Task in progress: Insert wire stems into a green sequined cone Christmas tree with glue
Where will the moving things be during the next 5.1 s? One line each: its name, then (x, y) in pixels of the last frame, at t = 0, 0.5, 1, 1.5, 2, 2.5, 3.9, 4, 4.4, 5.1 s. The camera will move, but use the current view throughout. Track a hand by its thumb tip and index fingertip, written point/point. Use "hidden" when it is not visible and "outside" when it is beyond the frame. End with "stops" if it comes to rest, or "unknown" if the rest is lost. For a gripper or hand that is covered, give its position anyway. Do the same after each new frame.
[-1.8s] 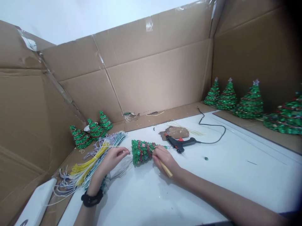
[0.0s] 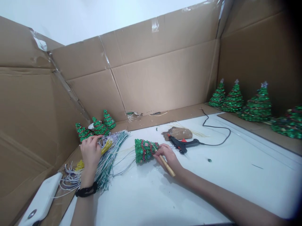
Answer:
green sequined cone Christmas tree: (146, 151) (145, 152) (152, 152) (154, 152) (153, 158) stops
wooden-handled awl: (167, 165) (163, 160) (162, 160) (167, 160) (174, 140) hidden (200, 107) (203, 106) (200, 107) (224, 95)
pale yellow wire stem: hidden hidden hidden hidden hidden (181, 126) (168, 117) (169, 117) (164, 115) (169, 104)
pale yellow wire stem: (120, 151) (126, 153) (126, 153) (126, 153) (126, 153) (126, 153) hidden hidden hidden hidden
left hand: (97, 142)/(103, 137) (131, 153)/(135, 145) (149, 154)/(152, 152) (152, 150)/(152, 152) unknown
right hand: (156, 154)/(157, 158) (152, 152)/(153, 152) (153, 150)/(154, 154) (157, 148)/(157, 154) (169, 132)/(166, 133) (171, 122)/(173, 121) (171, 119)/(174, 117) (171, 121)/(177, 118) (166, 116)/(171, 116) (183, 87)/(181, 81)

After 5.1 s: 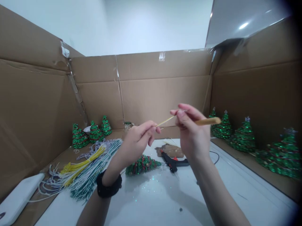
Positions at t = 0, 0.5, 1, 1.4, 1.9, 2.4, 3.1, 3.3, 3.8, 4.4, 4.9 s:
green sequined cone Christmas tree: (142, 165) (142, 165) (142, 165) (142, 165) (142, 165) (142, 165) (145, 159) (145, 155) (143, 155) (137, 155) (141, 157)
wooden-handled awl: (206, 122) (234, 118) (237, 120) (208, 124) (153, 130) (150, 137) (171, 123) (172, 120) (161, 129) (148, 163) (153, 158)
pale yellow wire stem: (165, 121) (176, 119) (178, 120) (149, 123) (148, 129) (166, 128) (200, 131) (202, 131) (190, 134) (172, 166) (175, 167)
left hand: (155, 127)/(160, 136) (148, 130)/(152, 137) (149, 131)/(149, 136) (133, 122)/(134, 126) (149, 131)/(148, 135) (145, 136)/(145, 141) (132, 163)/(131, 168) (133, 151)/(131, 159) (135, 150)/(134, 156) (130, 149)/(128, 154) (133, 152)/(129, 160)
right hand: (177, 110)/(176, 105) (208, 101)/(212, 95) (213, 102)/(216, 97) (200, 105)/(202, 86) (152, 130)/(150, 131) (158, 137)/(152, 140) (164, 121)/(164, 125) (164, 120)/(165, 123) (159, 130)/(155, 131) (154, 165)/(148, 165) (153, 160)/(152, 162)

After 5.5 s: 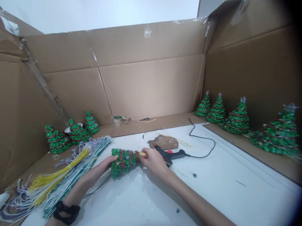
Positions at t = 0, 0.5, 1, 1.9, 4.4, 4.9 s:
green sequined cone Christmas tree: (126, 161) (125, 163) (126, 166) (124, 167) (119, 166) (121, 164)
wooden-handled awl: (143, 154) (140, 157) (140, 161) (142, 159) (162, 150) (155, 150)
pale yellow wire stem: (176, 171) (173, 172) (166, 159) (167, 162) (153, 163) (130, 178)
left hand: (118, 156)/(119, 161) (118, 162)/(116, 168) (120, 161)/(123, 167) (118, 166)/(117, 170) (103, 165)/(99, 168) (109, 163)/(107, 164)
right hand: (144, 158)/(143, 161) (143, 158)/(140, 160) (142, 157)/(141, 159) (146, 161)/(139, 160) (148, 145)/(149, 154) (141, 146)/(143, 158)

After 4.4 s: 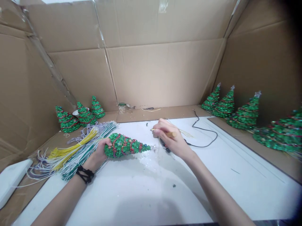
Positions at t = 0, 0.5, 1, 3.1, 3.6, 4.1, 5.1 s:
wooden-handled awl: (168, 134) (159, 135) (158, 137) (151, 144) (155, 138) (161, 135) (147, 146)
pale yellow wire stem: (158, 144) (136, 156) (135, 157) (149, 180) (150, 174) (157, 161) hidden
left hand: (110, 145)/(107, 146) (116, 143)/(114, 144) (118, 144)/(117, 145) (123, 138)/(123, 141) (121, 137)/(121, 141) (121, 138)/(122, 140) (121, 145)/(121, 148)
right hand: (155, 128)/(155, 137) (147, 130)/(148, 141) (148, 131)/(149, 142) (140, 139)/(147, 151) (143, 136)/(148, 147) (151, 128)/(155, 139) (150, 144)/(145, 143)

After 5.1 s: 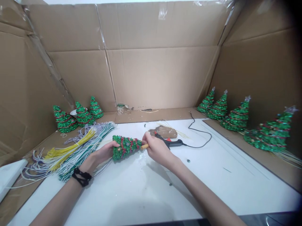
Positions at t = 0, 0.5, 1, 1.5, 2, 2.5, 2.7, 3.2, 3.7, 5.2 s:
wooden-handled awl: (145, 146) (145, 146) (142, 151) (140, 151) (143, 147) (141, 154) (142, 154) (143, 153) (140, 151) (148, 147)
pale yellow wire stem: hidden hidden (170, 162) (170, 161) (171, 162) (171, 163) (172, 163) (171, 162) hidden (106, 144)
left hand: (119, 145)/(120, 148) (119, 147)/(118, 150) (120, 148)/(120, 150) (123, 145)/(122, 150) (121, 150)/(123, 150) (121, 149)/(123, 150) (121, 149)/(124, 150) (120, 150)/(125, 149) (123, 146)/(126, 148) (126, 144)/(133, 145)
right hand: (148, 144)/(143, 143) (145, 147)/(141, 148) (142, 146)/(141, 148) (145, 149)/(141, 148) (143, 146)/(140, 147) (140, 145)/(140, 148) (141, 146)/(141, 149) (141, 145)/(140, 149) (144, 150)/(136, 145) (146, 146)/(144, 147)

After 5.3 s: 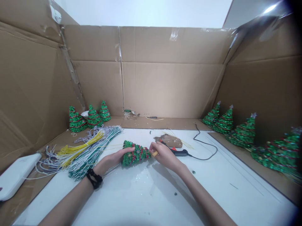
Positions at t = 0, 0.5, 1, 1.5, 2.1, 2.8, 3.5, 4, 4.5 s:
wooden-handled awl: (155, 154) (153, 155) (154, 155) (154, 154) (153, 154) (159, 150) (157, 150) (157, 149) (160, 146)
right hand: (153, 151)/(151, 152) (152, 151)/(149, 152) (150, 152)/(149, 155) (158, 154)/(152, 156) (157, 153)/(152, 155) (158, 151)/(153, 151) (158, 152)/(153, 153) (158, 150)/(153, 152) (153, 143)/(155, 150)

